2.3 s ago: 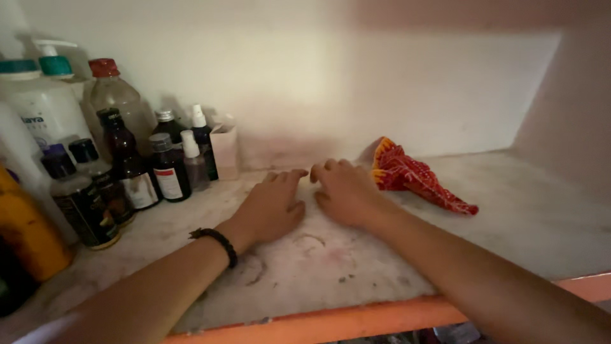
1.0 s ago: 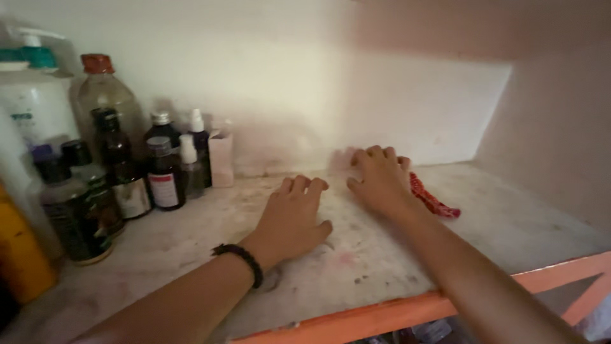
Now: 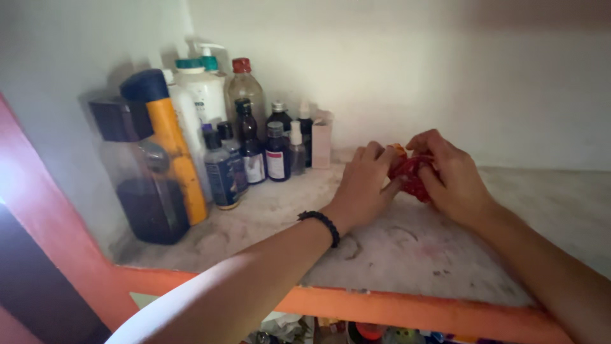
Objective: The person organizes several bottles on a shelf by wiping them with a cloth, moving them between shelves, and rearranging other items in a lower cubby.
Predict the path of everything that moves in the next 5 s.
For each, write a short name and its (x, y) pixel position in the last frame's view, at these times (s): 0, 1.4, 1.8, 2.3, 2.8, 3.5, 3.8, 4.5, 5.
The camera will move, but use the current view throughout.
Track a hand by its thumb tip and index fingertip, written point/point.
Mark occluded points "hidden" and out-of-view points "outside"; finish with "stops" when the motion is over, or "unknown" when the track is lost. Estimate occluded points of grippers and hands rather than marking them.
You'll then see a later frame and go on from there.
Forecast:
red and yellow patterned cloth: (411, 174) (417, 185) (437, 192) (435, 207) (416, 221) (475, 154) (476, 167) (482, 186) (461, 179)
left hand: (400, 183)/(396, 154) (377, 162)/(371, 143) (427, 198)/(418, 156) (418, 209)/(406, 178) (401, 183)/(403, 172) (466, 139)/(464, 160) (496, 207)/(477, 185) (452, 130)/(475, 141) (412, 124)/(419, 140)
right hand: (426, 164)/(416, 145) (453, 157)/(431, 141) (444, 157)/(443, 159) (459, 144)/(446, 166) (441, 190)/(426, 187) (490, 141)/(475, 163) (491, 151)/(470, 160) (500, 151)/(480, 144) (507, 152)/(490, 153)

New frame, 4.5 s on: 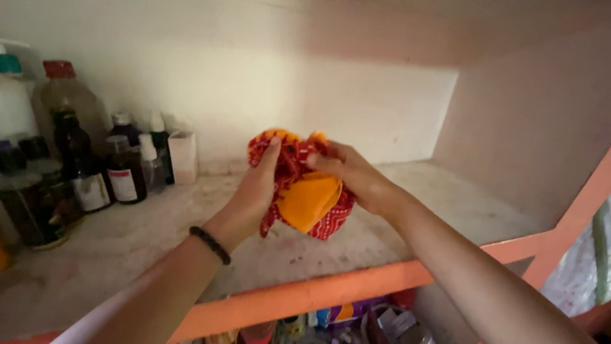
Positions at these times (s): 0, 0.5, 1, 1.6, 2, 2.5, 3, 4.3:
red and yellow patterned cloth: (304, 186) (290, 182) (291, 195) (294, 210) (332, 207) (466, 320) outside outside
left hand: (276, 139)/(300, 149) (244, 135)/(257, 150) (248, 141)/(251, 169) (281, 187)/(275, 176) (289, 198)/(302, 190) (445, 295)/(465, 289) outside outside/(414, 329)
right hand: (313, 155)/(304, 150) (322, 156)/(315, 158) (306, 160)/(296, 165) (297, 185)/(288, 172) (365, 174)/(351, 181) (504, 273)/(465, 268) outside outside

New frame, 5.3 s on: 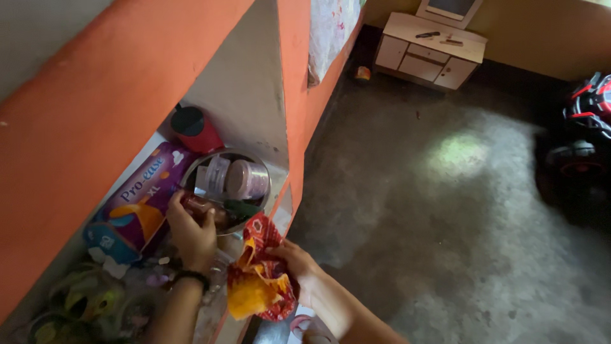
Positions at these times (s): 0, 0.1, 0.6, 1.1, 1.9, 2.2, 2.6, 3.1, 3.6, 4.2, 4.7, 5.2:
red and yellow patterned cloth: (259, 272) (263, 254) (245, 238) (252, 236) (253, 290) hidden hidden hidden hidden hidden hidden hidden
left hand: (212, 210)/(181, 190) (214, 211)/(180, 191) (223, 216)/(179, 175) (175, 192)/(173, 167) unknown
right hand: (271, 245)/(263, 239) (275, 232)/(267, 226) (247, 222)/(239, 199) (255, 233)/(253, 204) unknown

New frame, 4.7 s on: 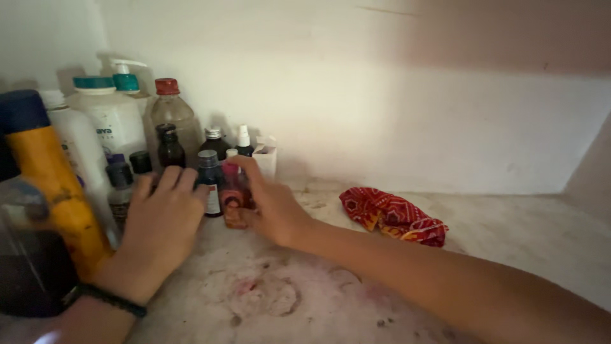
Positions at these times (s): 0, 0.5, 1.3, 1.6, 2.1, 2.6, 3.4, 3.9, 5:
small reddish bottle with pink cap: (235, 197) (204, 202) (170, 212) (171, 211) (172, 206) (171, 206) (180, 202) (201, 212) (201, 200)
left hand: (193, 216)/(199, 200) (167, 205)/(168, 190) (147, 202)/(139, 155) (143, 204)/(134, 153) (151, 205)/(148, 165) (152, 206)/(150, 165) (166, 207)/(164, 172) (188, 212)/(185, 179) (191, 225)/(201, 186)
right hand: (239, 213)/(236, 160) (214, 219)/(206, 164) (178, 232)/(164, 171) (179, 230)/(168, 170) (182, 229)/(166, 166) (178, 231)/(168, 163) (189, 228)/(200, 161) (204, 236)/(201, 177) (203, 229)/(210, 215)

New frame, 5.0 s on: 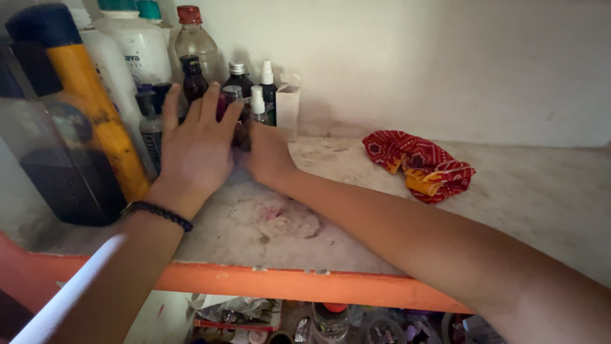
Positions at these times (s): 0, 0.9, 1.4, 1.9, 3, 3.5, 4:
small reddish bottle with pink cap: (232, 122) (238, 130) (229, 116) (228, 116) (218, 112) (227, 102) (215, 120)
left hand: (225, 143)/(236, 104) (220, 138)/(230, 92) (213, 123)/(207, 60) (212, 118)/(202, 47) (203, 115)/(200, 75) (250, 172)/(256, 149) (277, 190)/(269, 178)
right hand: (234, 151)/(240, 138) (231, 142)/(240, 111) (224, 136)/(217, 89) (223, 134)/(215, 81) (218, 129)/(220, 79) (229, 120)/(227, 78) (222, 134)/(217, 81)

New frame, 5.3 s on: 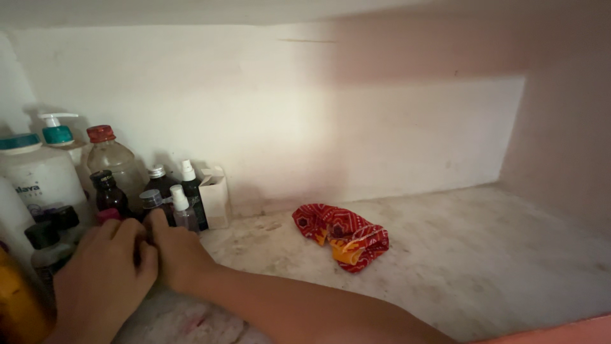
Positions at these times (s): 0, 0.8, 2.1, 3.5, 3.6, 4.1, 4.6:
red and yellow patterned cloth: (341, 235) (341, 235) (316, 233) (394, 301) outside outside outside
left hand: (147, 245)/(135, 241) (166, 258)/(160, 238) (305, 239)/(302, 211) (397, 249)/(404, 248) (460, 311)/(452, 287) outside outside
right hand: (146, 247)/(152, 228) (161, 241)/(158, 222) (314, 215)/(314, 217) (453, 295)/(423, 259) (549, 325)/(497, 274) outside outside

